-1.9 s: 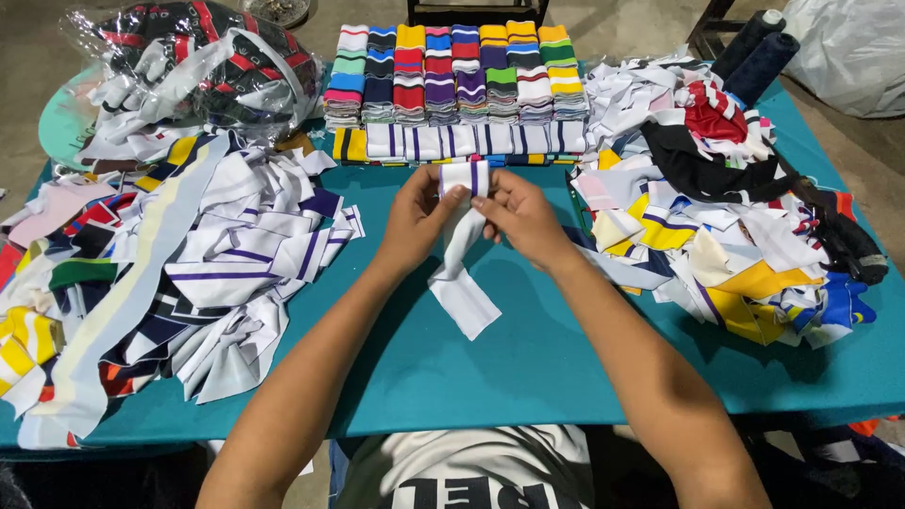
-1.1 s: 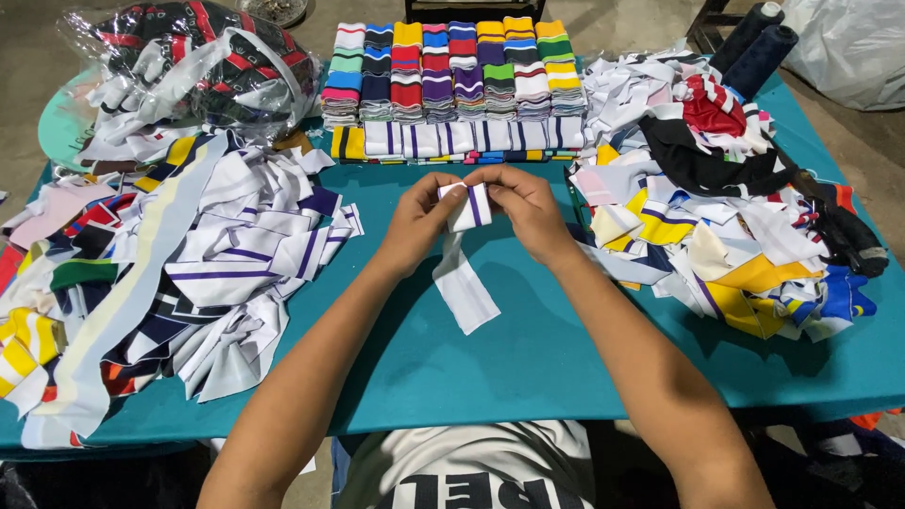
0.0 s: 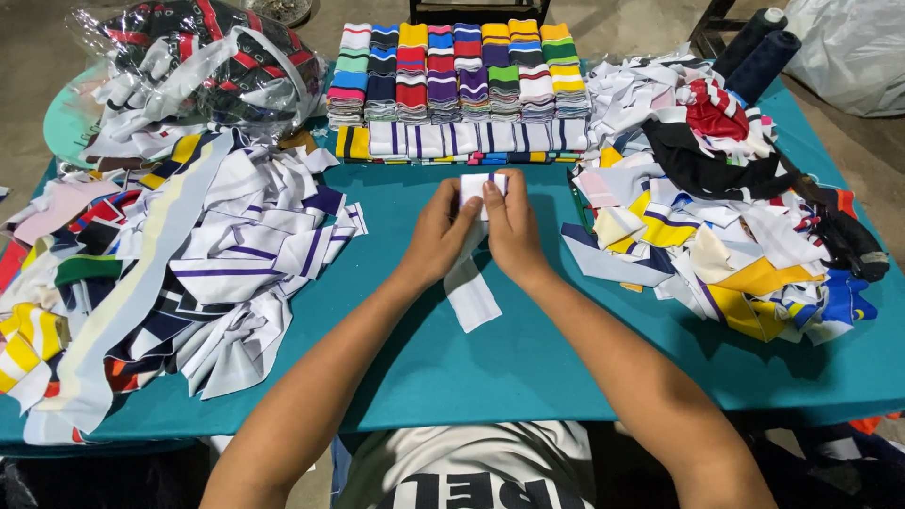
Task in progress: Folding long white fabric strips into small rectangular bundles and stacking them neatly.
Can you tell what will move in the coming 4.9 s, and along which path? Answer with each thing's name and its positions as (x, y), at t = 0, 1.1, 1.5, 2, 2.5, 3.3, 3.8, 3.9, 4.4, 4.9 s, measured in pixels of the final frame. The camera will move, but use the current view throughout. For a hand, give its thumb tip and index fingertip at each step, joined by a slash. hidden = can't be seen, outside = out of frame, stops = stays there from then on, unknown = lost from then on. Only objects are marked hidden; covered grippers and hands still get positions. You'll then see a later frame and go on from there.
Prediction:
white fabric strip with purple stripes: (478, 195) (473, 215) (466, 208) (465, 198) (467, 212) (472, 191) (471, 211) (461, 202) (346, 135) (348, 139)
left hand: (475, 198)/(478, 191) (462, 198)/(466, 186) (457, 187)/(452, 166) (469, 203)/(467, 198) (466, 205)/(469, 186) (460, 206)/(467, 189) (465, 206)/(462, 195) (454, 192)/(452, 184) (337, 117)/(333, 116) (337, 129)/(332, 129)
right hand: (492, 184)/(486, 190) (499, 194)/(473, 181) (477, 192)/(463, 197) (470, 198)/(470, 193) (490, 193)/(472, 179) (481, 202)/(472, 192) (482, 200)/(479, 186) (483, 197)/(479, 181) (480, 210)/(481, 194) (481, 212)/(482, 197)

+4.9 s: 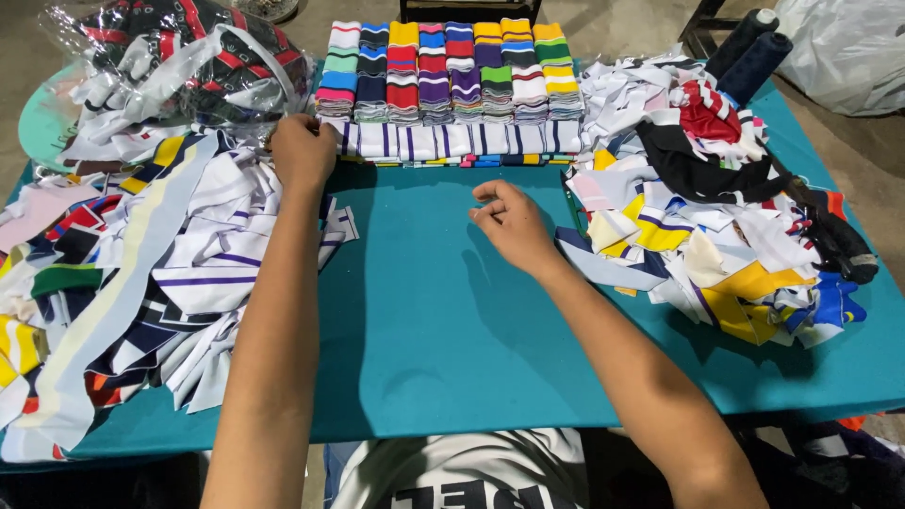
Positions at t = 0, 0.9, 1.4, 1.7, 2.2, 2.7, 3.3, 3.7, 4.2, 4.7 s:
white fabric strip with purple stripes: (328, 243) (328, 243) (328, 243) (328, 243) (328, 243) (287, 245) (397, 235) (405, 228) (483, 158) (460, 172)
left hand: (328, 127)/(322, 127) (383, 142)/(335, 116) (401, 150)/(364, 117) (412, 158)/(380, 131) (305, 222)/(273, 208) (287, 183)/(282, 179) (451, 202)/(455, 201) (463, 191)/(469, 165) (428, 175)/(422, 194) (475, 135)/(490, 99)
right hand: (476, 212)/(476, 197) (473, 210)/(474, 193) (470, 211)/(473, 194) (471, 212)/(473, 195) (470, 212)/(473, 196) (471, 215)/(472, 200) (468, 201)/(459, 206) (443, 232)/(437, 204) (562, 142)/(559, 146) (456, 225)/(435, 215)

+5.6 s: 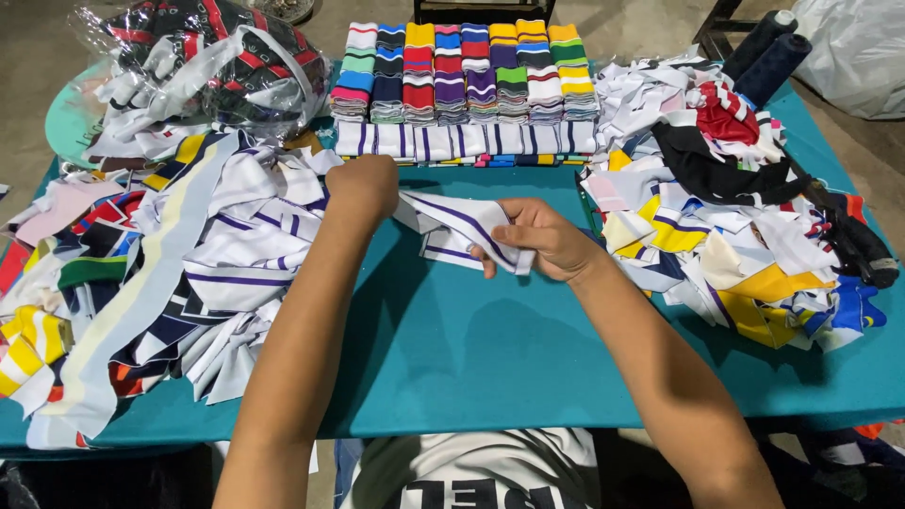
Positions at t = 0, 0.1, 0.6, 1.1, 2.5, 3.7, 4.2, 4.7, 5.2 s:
white fabric strip with purple stripes: (460, 226) (454, 213) (466, 246) (462, 264) (456, 263) (457, 263) (459, 255) (461, 252) (461, 259)
left hand: (377, 194)/(387, 189) (381, 179)/(390, 169) (461, 230)/(463, 234) (468, 206)/(471, 195) (459, 191)/(456, 219) (462, 204)/(459, 221) (467, 213)/(459, 222) (468, 209)/(455, 214) (448, 208)/(469, 213)
right hand: (486, 233)/(477, 242) (489, 232)/(481, 245) (542, 175)/(529, 169) (471, 194)/(466, 195) (476, 199)/(470, 218) (476, 203)/(472, 207) (478, 202)/(475, 210) (472, 208)/(469, 205) (492, 203)/(480, 205)

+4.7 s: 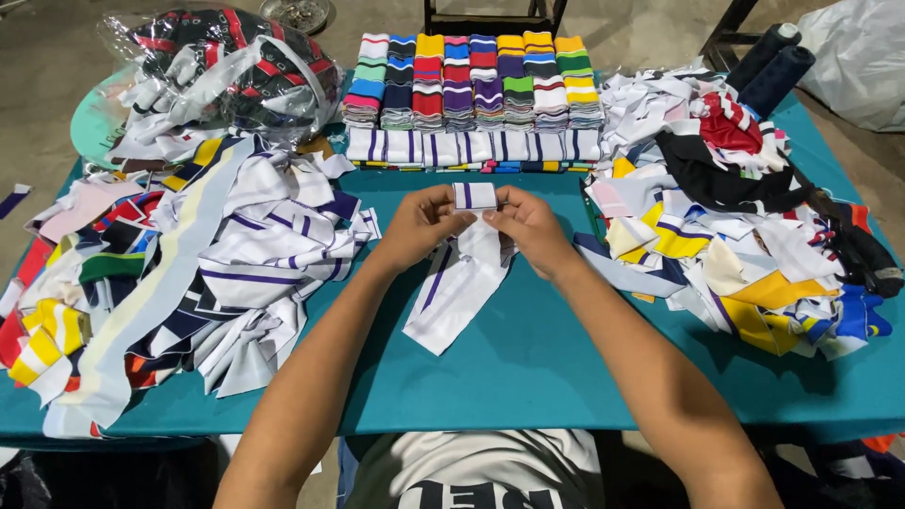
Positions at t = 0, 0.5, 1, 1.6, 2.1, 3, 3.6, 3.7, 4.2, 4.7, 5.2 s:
left hand: (478, 213)/(466, 218) (460, 212)/(480, 217) (482, 203)/(485, 192) (478, 199)/(474, 197) (487, 212)/(480, 212) (478, 209)/(484, 202) (486, 220)/(486, 190) (490, 221)/(486, 216) (482, 212)/(483, 212) (478, 215)/(485, 206) (476, 209)/(473, 175)
right hand: (482, 213)/(479, 210) (502, 209)/(490, 210) (493, 199)/(492, 200) (482, 215)/(476, 208) (484, 208)/(477, 204) (507, 203)/(485, 201) (491, 205)/(486, 197) (494, 205)/(489, 198) (488, 206)/(484, 199) (506, 204)/(489, 203) (487, 211)/(484, 200)

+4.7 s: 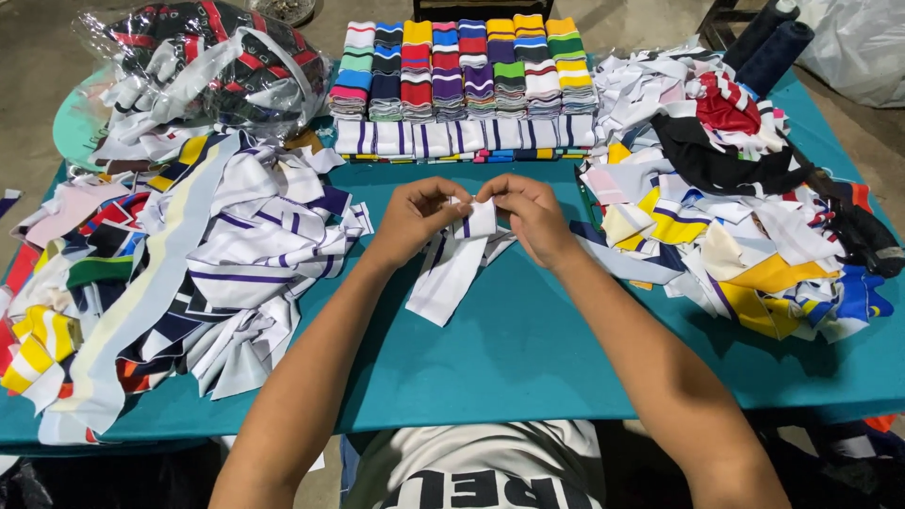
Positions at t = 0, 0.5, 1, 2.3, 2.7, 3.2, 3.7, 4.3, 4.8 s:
white fabric strip with purple stripes: (464, 246) (463, 237) (464, 223) (466, 221) (466, 214) (464, 219) (465, 217) (505, 185) (477, 197)
left hand: (467, 208)/(474, 198) (465, 202)/(461, 167) (470, 202)/(469, 199) (465, 203)/(464, 204) (472, 203)/(470, 198) (445, 197)/(461, 195) (466, 192)/(466, 169) (452, 230)/(472, 169) (480, 212)/(480, 197)
right hand: (497, 196)/(478, 195) (477, 203)/(473, 192) (472, 200)/(469, 195) (483, 191)/(476, 193) (479, 198)/(474, 200) (487, 201)/(475, 194) (477, 204)/(468, 200) (568, 138)/(568, 142) (486, 183)/(479, 180)

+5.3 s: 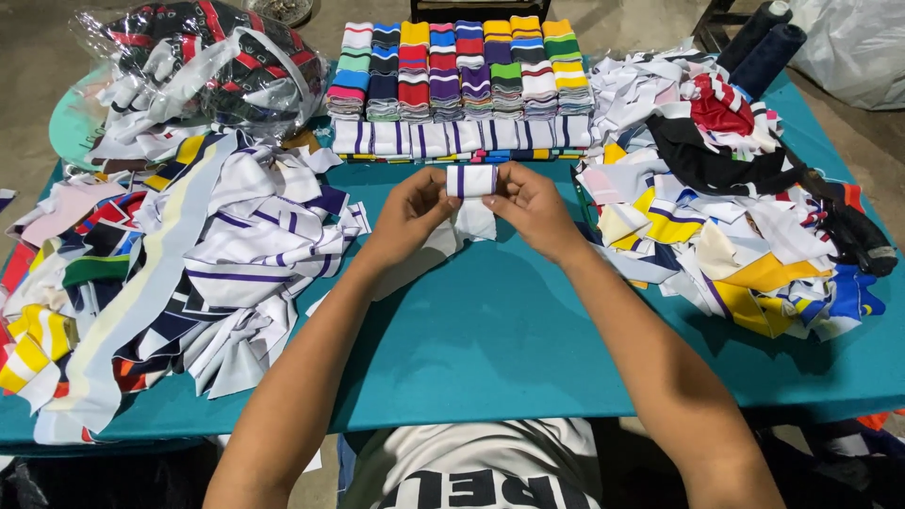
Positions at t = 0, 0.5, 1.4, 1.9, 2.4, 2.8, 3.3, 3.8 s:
white fabric strip with purple stripes: (471, 195) (467, 209) (471, 200) (468, 197) (467, 209) (463, 204) (493, 180) (491, 189)
left hand: (462, 199)/(464, 192) (465, 200)/(460, 184) (466, 208)/(466, 204) (457, 205)/(460, 192) (467, 209)/(465, 192) (467, 197)/(466, 195) (489, 234)/(481, 227) (465, 208)/(461, 172)
right hand: (480, 194)/(480, 186) (493, 182)/(477, 161) (479, 193)/(468, 189) (476, 196)/(469, 188) (488, 191)/(473, 180) (473, 195)/(467, 196) (521, 158)/(515, 153) (508, 167)/(507, 159)

